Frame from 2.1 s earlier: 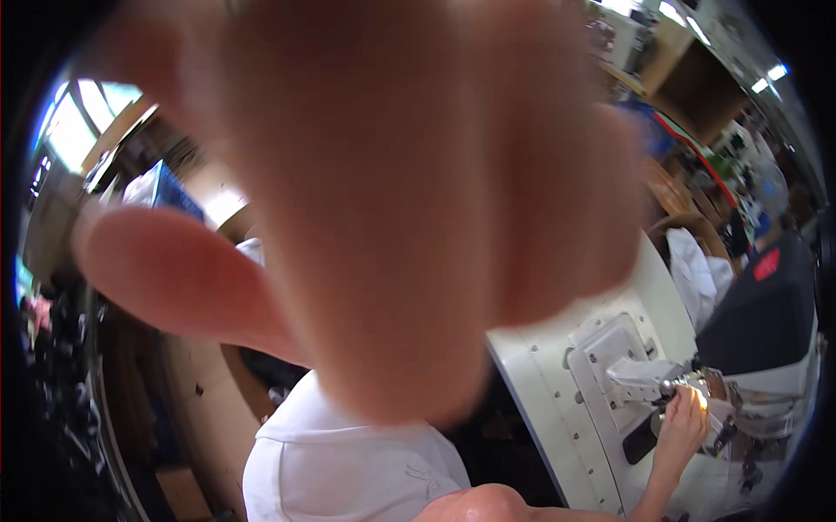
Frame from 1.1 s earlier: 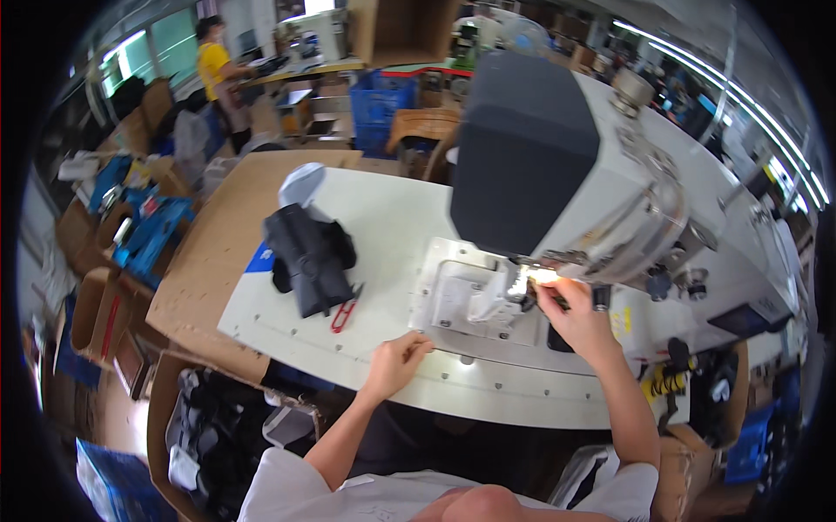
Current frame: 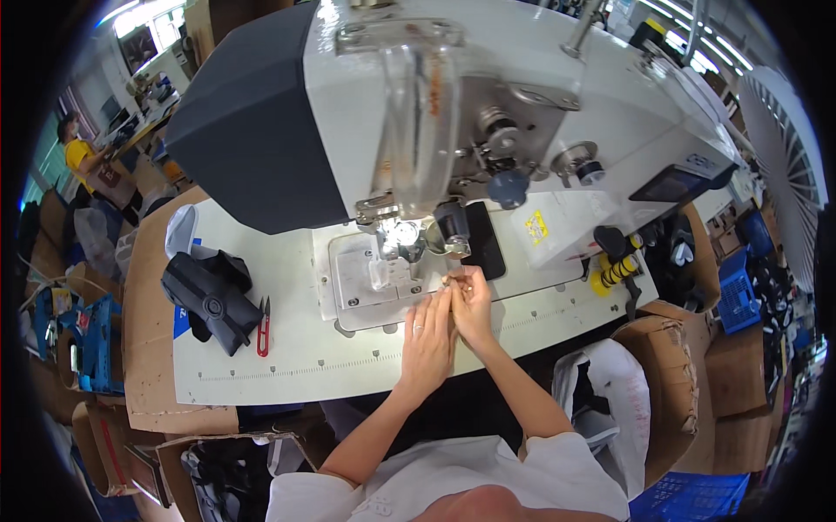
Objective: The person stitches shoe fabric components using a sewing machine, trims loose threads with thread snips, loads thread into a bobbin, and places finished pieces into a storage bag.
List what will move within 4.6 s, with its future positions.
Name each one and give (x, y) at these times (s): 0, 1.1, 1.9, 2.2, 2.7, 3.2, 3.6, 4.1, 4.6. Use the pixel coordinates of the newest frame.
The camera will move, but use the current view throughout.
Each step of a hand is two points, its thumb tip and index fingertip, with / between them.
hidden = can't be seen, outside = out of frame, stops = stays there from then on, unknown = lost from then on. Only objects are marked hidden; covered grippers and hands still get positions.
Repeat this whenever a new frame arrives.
gold bobbin: (451, 278) (428, 327) (525, 256) (600, 194) (586, 169) stops
bobbin of black thread: (590, 171) (601, 181) (323, 392) (389, 414) (435, 399) (405, 398) (278, 403) (260, 384) (265, 387)
left hand: (460, 335)/(446, 294) (431, 335)/(432, 323) (309, 398)/(336, 388) (376, 422)/(393, 409) (439, 405)/(439, 392) (412, 402)/(410, 392) (284, 385)/(279, 386) (263, 368)/(264, 377) (264, 387)/(266, 383)
right hand: (451, 283)/(454, 276) (599, 200)/(619, 192) (438, 319)/(441, 306) (586, 207)/(617, 199) (591, 185)/(607, 173) (617, 190)/(606, 190) (599, 205)/(603, 207) (615, 161)/(640, 171) (570, 185)/(594, 213)

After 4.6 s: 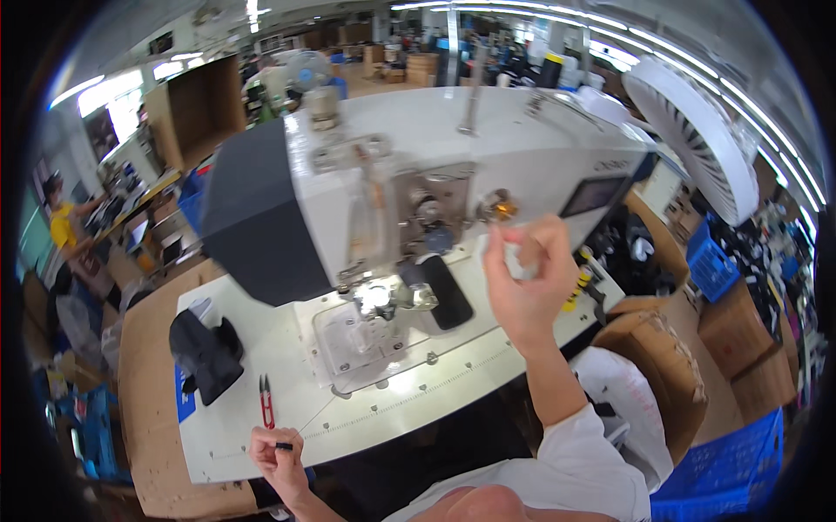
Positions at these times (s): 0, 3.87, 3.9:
bobbin of black thread: (283, 446) (413, 387) (413, 387)
left hand: (283, 445)/(283, 444) (405, 391)/(405, 390) (406, 391)/(406, 390)
right hand: (508, 224)/(531, 240) (420, 396)/(420, 380) (421, 395)/(420, 379)

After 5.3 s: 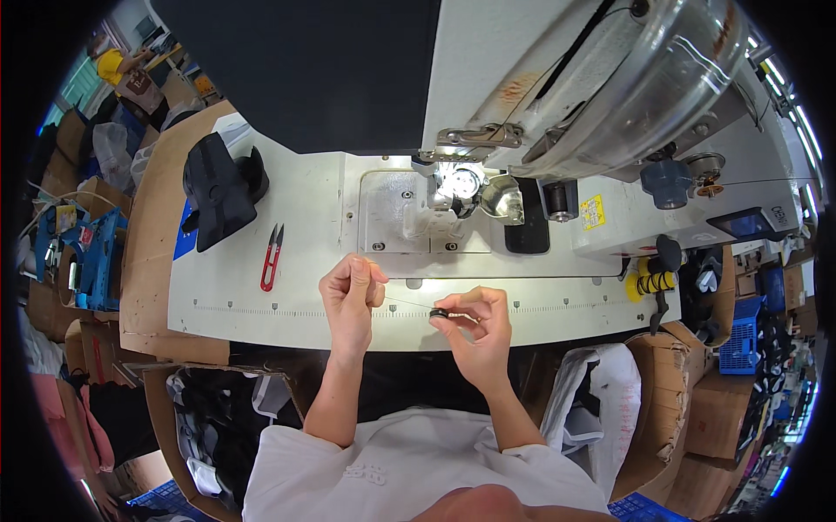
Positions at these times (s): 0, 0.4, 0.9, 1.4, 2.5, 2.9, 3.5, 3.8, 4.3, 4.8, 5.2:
red thread snips: (272, 258) (272, 258) (272, 258) (268, 254) (409, 251) (344, 285) (351, 332) (361, 336) (387, 338) (311, 318) (257, 300)
bobbin of black thread: (439, 313) (490, 228) (466, 206) hidden hidden hidden hidden hidden hidden hidden hidden
domed metal hook cover: (502, 197) (502, 197) (502, 197) (502, 197) (502, 197) (501, 198) (499, 201) (474, 185) (468, 194) (462, 185) (462, 185)
left hand: (359, 257)/(382, 283) (470, 342)/(477, 348) (296, 267)/(304, 263) (269, 270)/(272, 266) (443, 242)/(461, 239) (387, 251)/(409, 247) (377, 313)/(397, 339) (387, 313)/(407, 334) (416, 322)/(430, 342) (418, 298)/(430, 313) (431, 251)/(423, 252)
right hand: (438, 320)/(461, 296) (486, 241)/(518, 232) (475, 210)/(486, 202) (493, 217)/(480, 204) (461, 285)/(474, 269) (461, 217)/(477, 191) (509, 220)/(531, 193) (461, 197)/(485, 178) (454, 204)/(475, 183) (445, 250)/(464, 244) (461, 303)/(475, 298)

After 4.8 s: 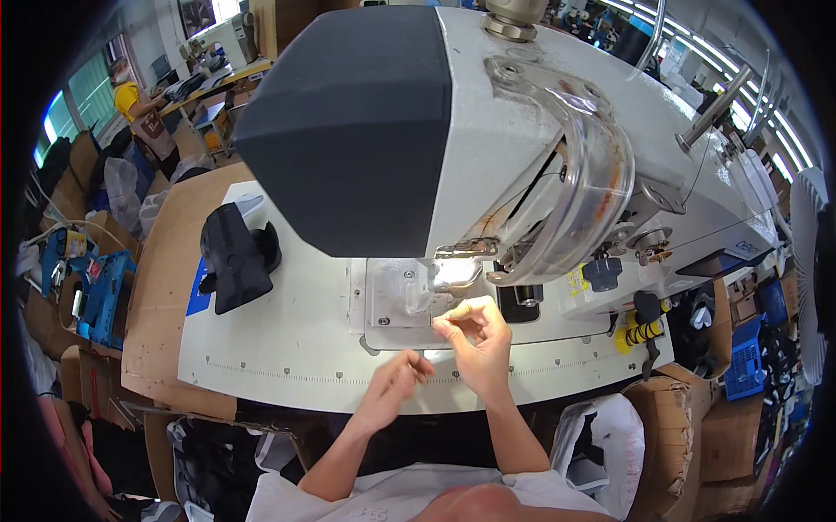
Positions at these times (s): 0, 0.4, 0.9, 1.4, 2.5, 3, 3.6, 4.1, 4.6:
red thread snips: (337, 369) (296, 348) (255, 326) stops
black shoe upper with dial and white lining: (238, 256) (238, 256) (231, 256) (261, 280) (314, 320) (336, 322) (338, 331) (327, 337) (388, 405)
left hand: (419, 366)/(429, 379) (429, 325)/(422, 326) (253, 295)/(248, 293) (238, 346)/(239, 324) (282, 382)/(286, 350) (327, 401)/(313, 371) (323, 403)/(295, 352) (301, 396)/(283, 361) (359, 384)/(355, 356)
right hand: (442, 324)/(458, 318) (457, 369)/(470, 365) (634, 380)/(649, 368) (473, 371)/(471, 363) (385, 338)/(391, 299) (387, 350)/(392, 303) (390, 351)/(400, 302) (421, 352)/(437, 311) (391, 434)/(402, 382)

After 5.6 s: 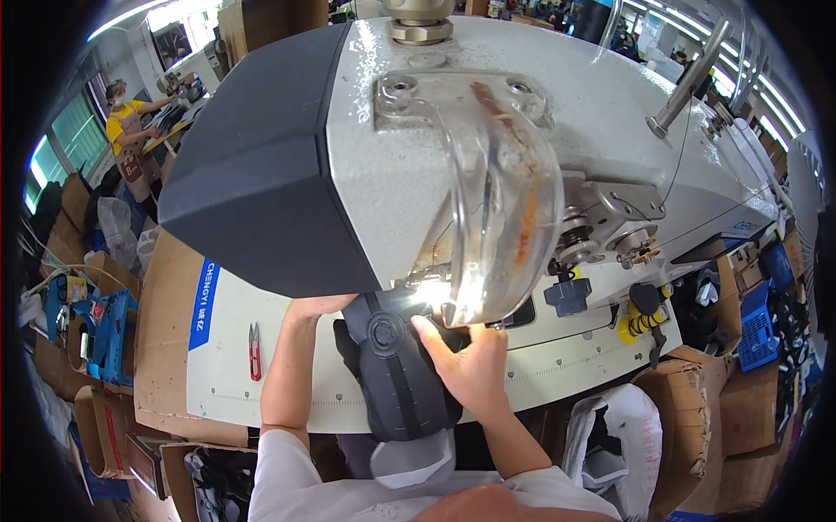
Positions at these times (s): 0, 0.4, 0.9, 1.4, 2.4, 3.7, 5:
red thread snips: (255, 352) (255, 352) (257, 345) (340, 326) (291, 346) (291, 346) (344, 409)
black shoe upper with dial and white lining: (396, 365) (398, 357) (400, 357) (400, 357) (395, 364) (395, 358) (414, 373)
left hand: (376, 273)/(375, 268) (350, 285)/(344, 271) (256, 358)/(252, 342) (332, 338)/(329, 313) (370, 274)/(375, 269) (373, 247)/(379, 239) (356, 413)/(347, 400)
right hand: (423, 325)/(444, 315) (430, 315)/(446, 307) (439, 312)/(459, 306) (503, 301)/(518, 284) (418, 328)/(418, 329) (419, 316)/(427, 311) (398, 414)/(396, 411)

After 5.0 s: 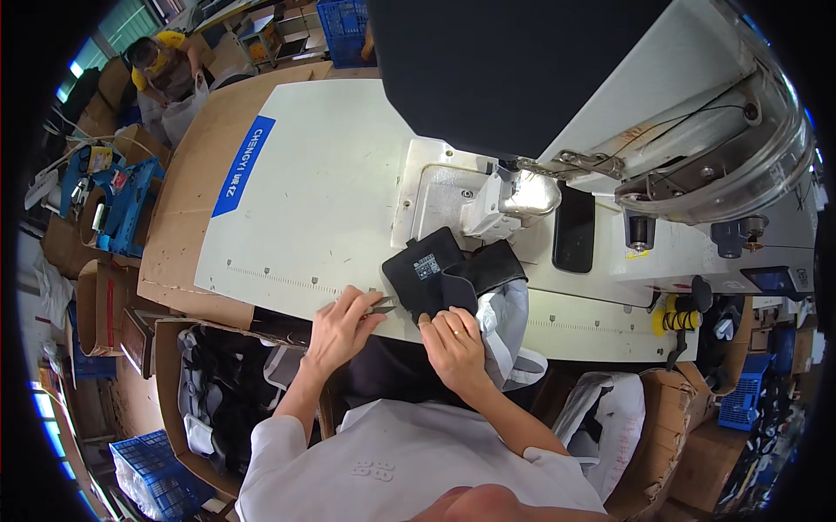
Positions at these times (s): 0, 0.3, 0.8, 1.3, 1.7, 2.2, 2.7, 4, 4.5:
red thread snips: (375, 307) (385, 302) (392, 306) (391, 301) (398, 304) (396, 314) (347, 236) (331, 237) (331, 237)
black shoe upper with dial and white lining: (457, 287) (461, 286) (462, 285) (463, 286) (462, 286) (459, 286) (567, 324) hidden hidden
left hand: (383, 314)/(378, 298) (388, 309)/(380, 302) (394, 310)/(387, 294) (395, 307)/(388, 293) (398, 307)/(391, 295) (396, 317)/(390, 304) (347, 239)/(337, 218) (308, 411)/(299, 405) (179, 397)/(167, 399)
right hand: (428, 326)/(427, 323) (430, 324)/(430, 325) (434, 331)/(437, 323) (434, 330)/(438, 323) (433, 331)/(436, 323) (430, 330)/(434, 327) (536, 370)/(549, 368) (593, 357)/(595, 349) (524, 315)/(519, 306)

